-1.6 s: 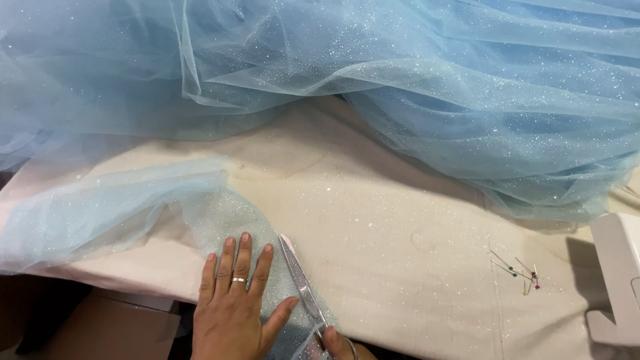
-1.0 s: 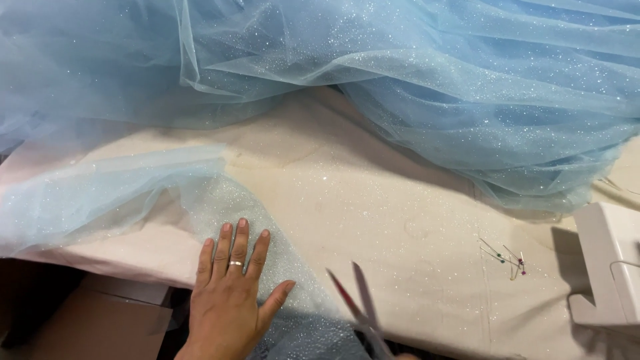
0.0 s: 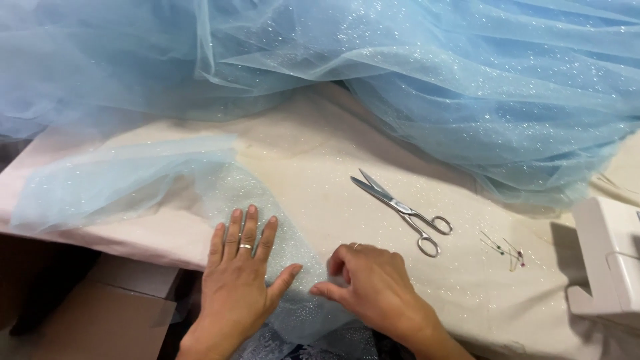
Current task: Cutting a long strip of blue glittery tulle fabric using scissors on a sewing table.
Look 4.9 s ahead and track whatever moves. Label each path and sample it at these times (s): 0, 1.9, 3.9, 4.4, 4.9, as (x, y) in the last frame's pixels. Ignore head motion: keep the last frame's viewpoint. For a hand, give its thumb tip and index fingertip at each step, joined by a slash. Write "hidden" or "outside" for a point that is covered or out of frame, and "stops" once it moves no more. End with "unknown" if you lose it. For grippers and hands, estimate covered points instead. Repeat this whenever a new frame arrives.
silver metal scissors: (400, 207) (400, 207) (400, 207) (401, 206) (420, 216)
long strip of blue glittery tulle: (240, 200) (331, 236) (290, 197) (308, 194) (319, 191)
left hand: (298, 268)/(273, 216) (242, 108)/(244, 92) (124, 98)/(129, 92) (363, 283)/(341, 259) (364, 311)/(360, 229)
right hand: (311, 292)/(336, 277) outside (332, 330)/(329, 255) (429, 233)/(425, 222) (456, 254)/(448, 231)

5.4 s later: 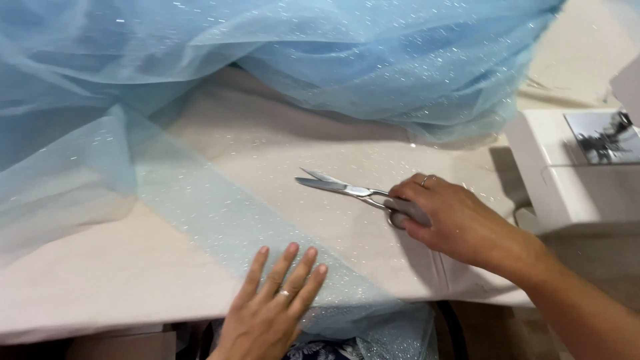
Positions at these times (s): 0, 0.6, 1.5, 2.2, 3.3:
silver metal scissors: (358, 192) (406, 232) (450, 356) (440, 351) (398, 356)
long strip of blue glittery tulle: (220, 220) (214, 244) (245, 250) (241, 249) (229, 242)
left hand: (311, 314)/(324, 263) outside/(329, 323) (334, 356)/(337, 310) outside/(336, 312) outside/(345, 318)
right hand: (392, 219)/(391, 196) (466, 267)/(444, 243) outside outside outside

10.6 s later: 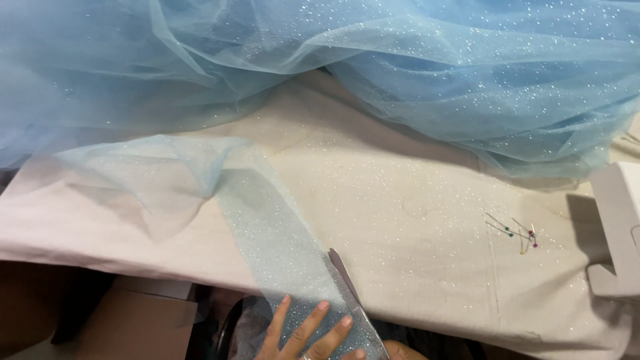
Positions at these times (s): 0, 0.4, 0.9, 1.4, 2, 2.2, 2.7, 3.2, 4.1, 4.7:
silver metal scissors: hidden hidden hidden (343, 284) (331, 279) (330, 282) (419, 304) (329, 201) (288, 188) (299, 209)
long strip of blue glittery tulle: (265, 220) (259, 218) (267, 201) (264, 194) (257, 188) (255, 190) (261, 202) (249, 205) (257, 230) (253, 214)
left hand: outside/(366, 343) (299, 307)/(301, 288) (295, 281)/(286, 221) (297, 281)/(294, 224) (299, 279)/(295, 224) (300, 279)/(296, 225) (300, 277)/(294, 225) (303, 278)/(287, 219) (103, 171)/(98, 130) (178, 91)/(185, 47)

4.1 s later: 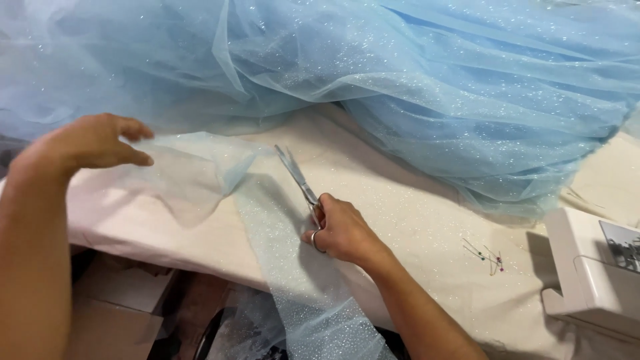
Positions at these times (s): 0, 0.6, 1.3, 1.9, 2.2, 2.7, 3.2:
silver metal scissors: (307, 192) (315, 211) (322, 285) (389, 329) (397, 352) stops
long strip of blue glittery tulle: (275, 225) (273, 210) (271, 204) (284, 231) stops
left hand: (143, 155)/(143, 119) (230, 98)/(244, 65) (280, 253)/(291, 207) (318, 294)/(312, 225) (314, 298)/(314, 225) (316, 299)/(314, 225) (317, 303)/(313, 226)
right hand: (303, 237)/(316, 223) (315, 258)/(337, 244) (331, 334)/(335, 324) outside outside outside outside

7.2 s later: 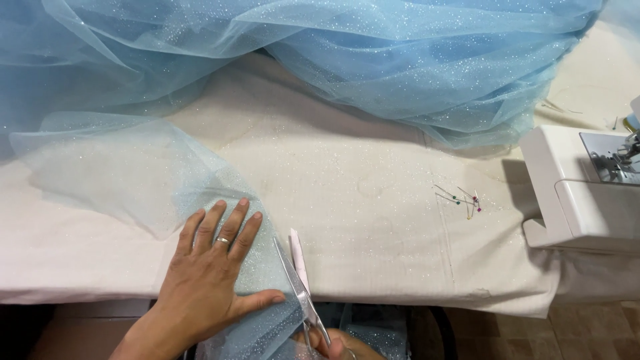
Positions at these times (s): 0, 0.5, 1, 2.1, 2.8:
silver metal scissors: hidden (296, 286) (292, 273) (351, 302) (312, 303)
long strip of blue glittery tulle: (225, 205) (221, 199) (215, 196) (217, 203) (219, 205)

